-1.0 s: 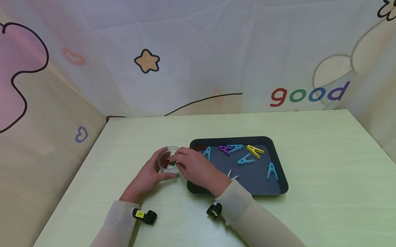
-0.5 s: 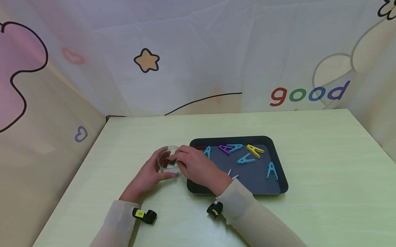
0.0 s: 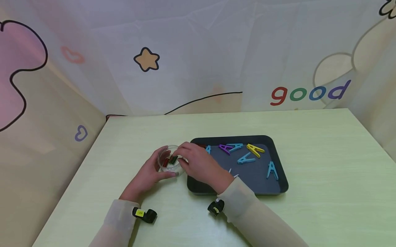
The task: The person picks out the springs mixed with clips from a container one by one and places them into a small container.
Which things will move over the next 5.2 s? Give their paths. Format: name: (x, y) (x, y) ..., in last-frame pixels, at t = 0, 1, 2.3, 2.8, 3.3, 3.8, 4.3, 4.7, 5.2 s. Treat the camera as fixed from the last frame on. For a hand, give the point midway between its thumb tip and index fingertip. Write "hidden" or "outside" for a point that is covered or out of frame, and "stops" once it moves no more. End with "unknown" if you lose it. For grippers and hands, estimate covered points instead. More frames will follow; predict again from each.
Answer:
right hand: (180, 156) (188, 146) (194, 144) (194, 146) (195, 148) (195, 151) (195, 154) (194, 156) (195, 157)

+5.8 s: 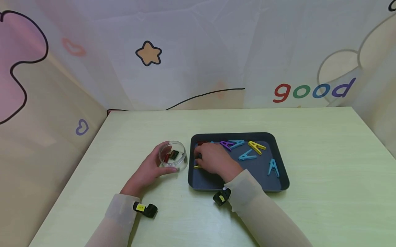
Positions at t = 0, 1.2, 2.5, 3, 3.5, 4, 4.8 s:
brown spring: (198, 156) (199, 155) (199, 156) (199, 152) (198, 149) (197, 147) (197, 145)
right hand: (197, 157) (201, 156) (202, 157) (202, 155) (198, 150) (196, 149) (194, 145)

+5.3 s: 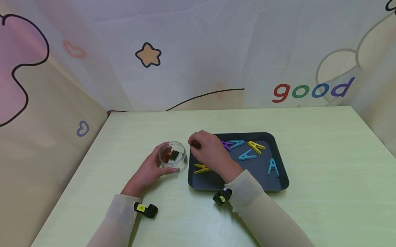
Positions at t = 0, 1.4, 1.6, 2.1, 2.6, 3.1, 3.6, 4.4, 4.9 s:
brown spring: (196, 144) (191, 147) (189, 148) (187, 150) (186, 153) stops
right hand: (193, 145) (186, 147) (185, 148) (183, 149) stops

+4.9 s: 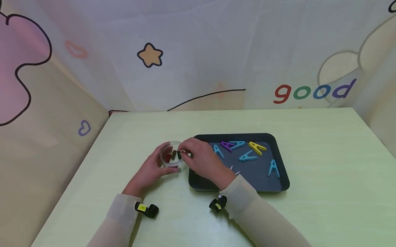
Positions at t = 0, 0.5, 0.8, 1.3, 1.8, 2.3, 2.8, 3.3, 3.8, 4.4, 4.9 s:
right hand: (183, 151) (186, 147) (188, 144) (194, 142) (198, 143) (201, 145) (200, 142) (202, 143) (202, 145) stops

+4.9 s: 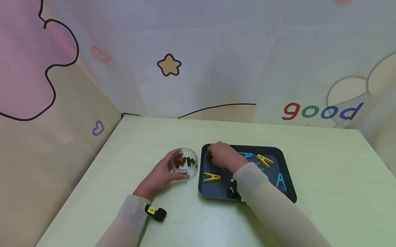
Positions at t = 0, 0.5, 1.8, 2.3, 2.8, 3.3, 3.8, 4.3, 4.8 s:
dark red spring: (210, 153) (209, 153) (208, 155) (208, 153) (206, 149) (203, 150) (202, 149) (201, 149) (199, 151)
right hand: (212, 155) (212, 155) (209, 157) (208, 154) (205, 150) (201, 150) (199, 149) (197, 150) (195, 151)

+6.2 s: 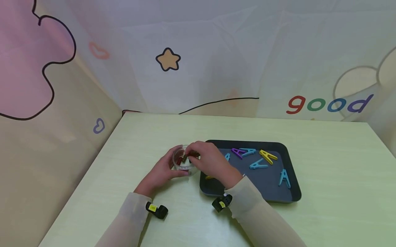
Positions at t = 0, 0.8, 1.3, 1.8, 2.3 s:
left hand: (189, 156) (189, 156) (190, 156) (188, 155) (184, 149)

